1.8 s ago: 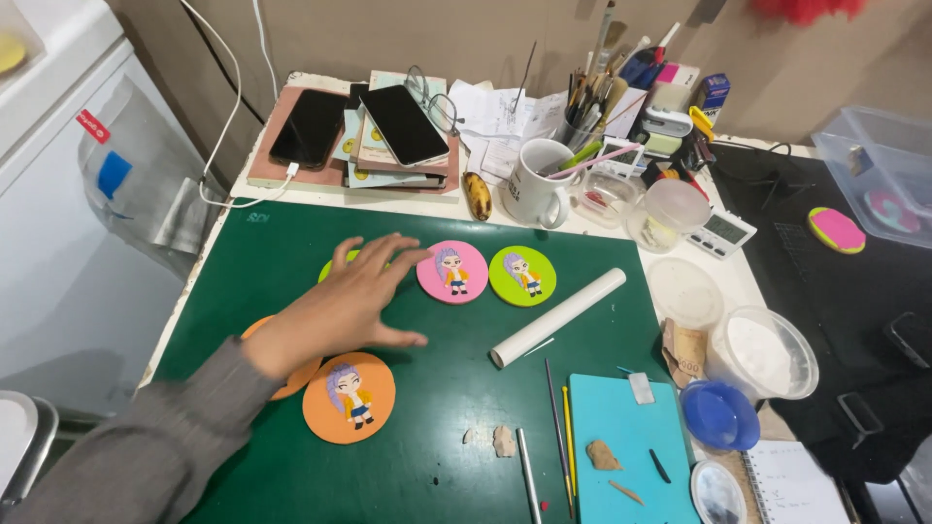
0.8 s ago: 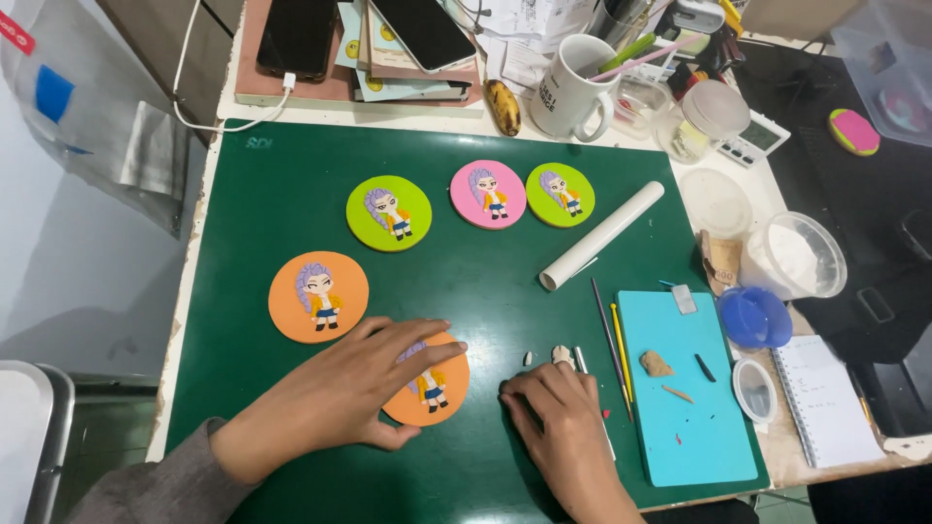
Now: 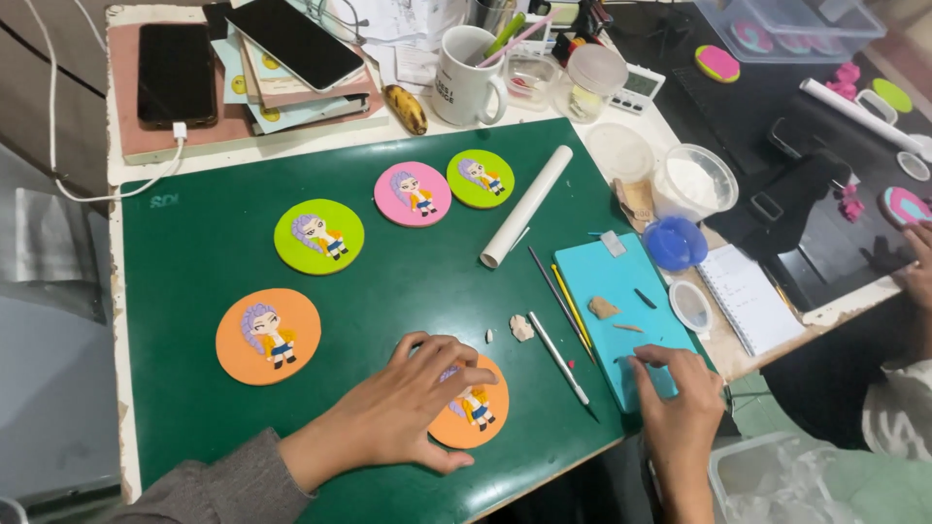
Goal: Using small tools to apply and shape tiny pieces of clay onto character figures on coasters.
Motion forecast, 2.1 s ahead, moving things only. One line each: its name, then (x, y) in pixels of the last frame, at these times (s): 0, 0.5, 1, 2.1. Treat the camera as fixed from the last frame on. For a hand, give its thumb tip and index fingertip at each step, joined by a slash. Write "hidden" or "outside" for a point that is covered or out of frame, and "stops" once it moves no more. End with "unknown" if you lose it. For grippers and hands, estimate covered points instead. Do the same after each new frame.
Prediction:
left hand: (470, 464)/(489, 384) (468, 442)/(489, 370) (467, 411)/(477, 351) (424, 365)/(421, 326)
right hand: (633, 361)/(636, 360) (674, 458)/(653, 445) (581, 485)/(574, 471) (472, 502)/(468, 481)

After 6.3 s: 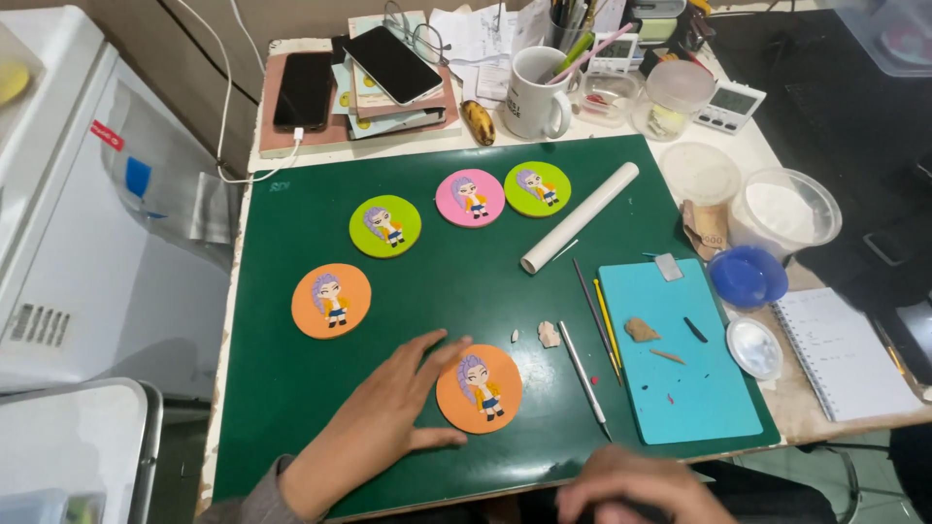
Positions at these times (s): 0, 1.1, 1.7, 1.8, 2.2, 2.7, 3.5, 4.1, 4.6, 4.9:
orange coaster with clay girl figure: (479, 389) (513, 411) stops
tiny dark clay piece: (645, 387) (667, 375) (692, 369) (692, 363) (663, 349) (642, 328) (495, 363) (484, 358) stops
left hand: (464, 443)/(468, 342) (494, 467)/(540, 391) (497, 462)/(537, 388) (497, 462)/(537, 388) (498, 461)/(535, 385) (507, 429)/(530, 377) (499, 375)/(501, 366) (495, 365)/(504, 370) (498, 362)/(503, 368) (501, 370)/(505, 372)
right hand: (602, 513)/(567, 512) (677, 390)/(675, 384) (706, 384)/(709, 376) (706, 377)/(709, 371) (676, 360)/(678, 356) (660, 336)/(650, 349) (521, 367)/(505, 375) (507, 374)/(506, 363) (510, 372)/(505, 355) (510, 375)/(507, 365)

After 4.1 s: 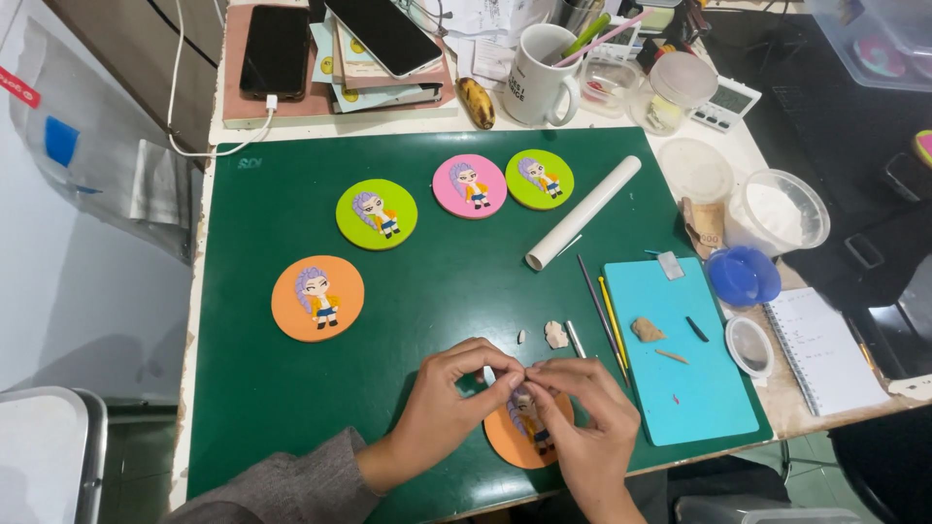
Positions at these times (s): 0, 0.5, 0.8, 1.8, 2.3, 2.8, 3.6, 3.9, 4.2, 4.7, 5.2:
thin purple paintbrush: (601, 317) (601, 317) (601, 317) (601, 317) (600, 314) (816, 319) (868, 308) (744, 395) (649, 465) (612, 465) (596, 466)
left hand: (518, 374)/(526, 379) (518, 370)/(523, 376) (520, 378)/(524, 379) (527, 383)/(530, 382) (515, 379)/(512, 382) (511, 384)/(510, 385) (510, 382)/(506, 381) stops
right hand: (529, 383)/(529, 371) (532, 380)/(527, 362) (531, 384)/(527, 373) (531, 388)/(533, 380) (612, 346)/(610, 336) (760, 318)/(752, 326) (821, 305)/(811, 313) (671, 380)/(685, 374) (578, 427)/(587, 427) (557, 434)/(566, 431) (552, 442)/(561, 440)

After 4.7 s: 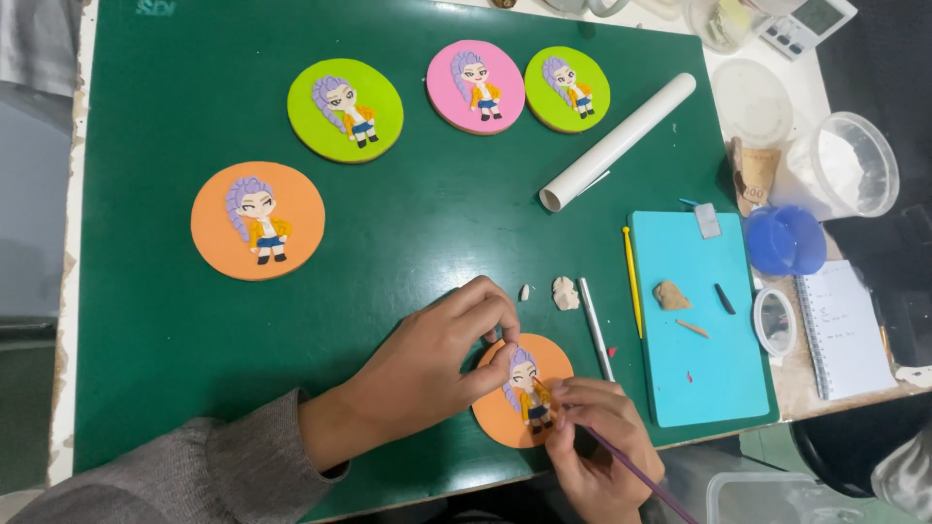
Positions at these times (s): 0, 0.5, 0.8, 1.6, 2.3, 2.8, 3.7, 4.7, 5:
thin purple paintbrush: (626, 463) (607, 461) (600, 458) (631, 455) (645, 455) (641, 456) (626, 284) stops
left hand: (503, 350)/(504, 350) (510, 348)/(510, 346) (516, 351)/(512, 348) (521, 353)/(513, 351) (524, 354)/(515, 352) (520, 353)/(514, 349) (521, 352)/(518, 354) (527, 358)/(523, 365) (528, 360)/(519, 365)
right hand: (561, 417)/(570, 413) (553, 425)/(564, 423) (549, 427)/(555, 418) (561, 410)/(570, 403) (559, 407)/(573, 403) (559, 406)/(569, 400) (606, 347)/(619, 329) (543, 355)/(542, 360) (536, 365)/(539, 364)

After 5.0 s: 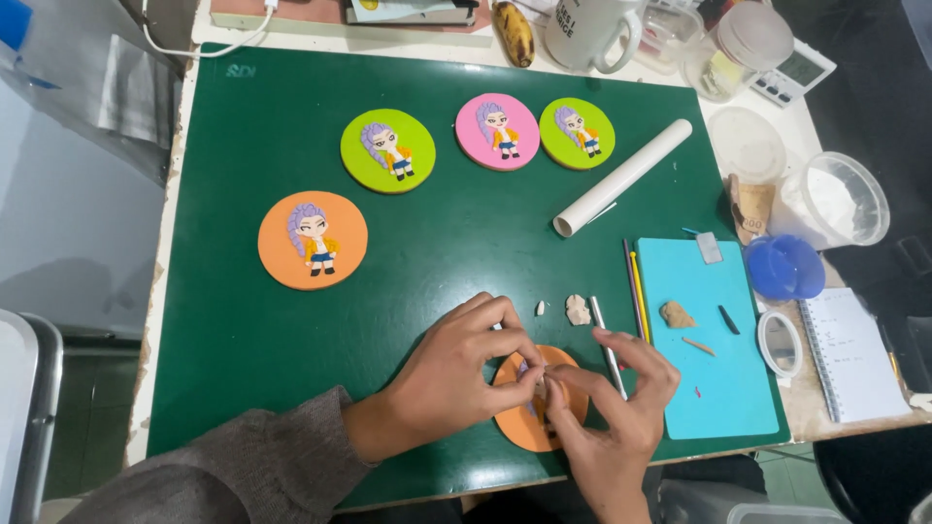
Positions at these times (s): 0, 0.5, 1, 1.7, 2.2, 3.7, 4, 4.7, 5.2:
left hand: (541, 366)/(533, 370) (539, 364)/(535, 367) (541, 356)/(543, 371) (530, 337)/(522, 352) (528, 327)/(525, 344) (553, 380)/(551, 382) (548, 364)/(546, 374) (540, 336)/(533, 360) (539, 336)/(528, 364)
right hand: (549, 372)/(551, 372) (563, 370)/(557, 369) (574, 356)/(582, 356) (618, 352)/(559, 324) (637, 376)/(576, 318) (571, 376)/(569, 374) (586, 374)/(576, 369) (625, 354)/(584, 329) (634, 371)/(586, 327)

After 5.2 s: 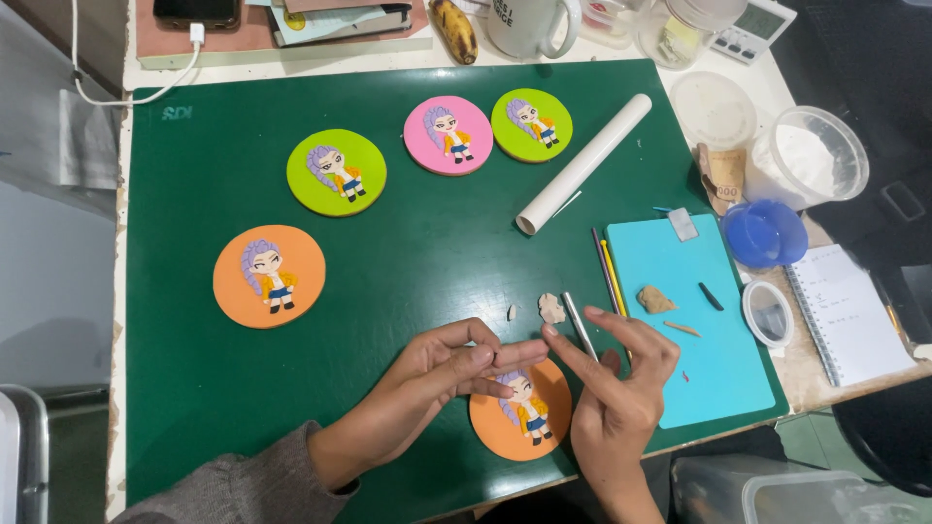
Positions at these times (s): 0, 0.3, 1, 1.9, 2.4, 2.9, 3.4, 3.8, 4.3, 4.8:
left hand: (492, 346)/(489, 374) (493, 347)/(490, 372) (495, 345)/(490, 371) (509, 369)/(502, 379) (496, 351)/(500, 352) (492, 349)/(491, 355) (495, 353)/(494, 361) (499, 364)/(489, 365) (501, 367)/(489, 366) (510, 373)/(516, 379)
right hand: (609, 364)/(552, 325) (608, 355)/(549, 327) (609, 357)/(554, 322) (592, 347)/(579, 343) (601, 357)/(584, 339) (593, 363)/(572, 345) (551, 409)/(539, 389) (559, 397)/(550, 387) (540, 390)/(536, 391) (536, 370)/(538, 374)

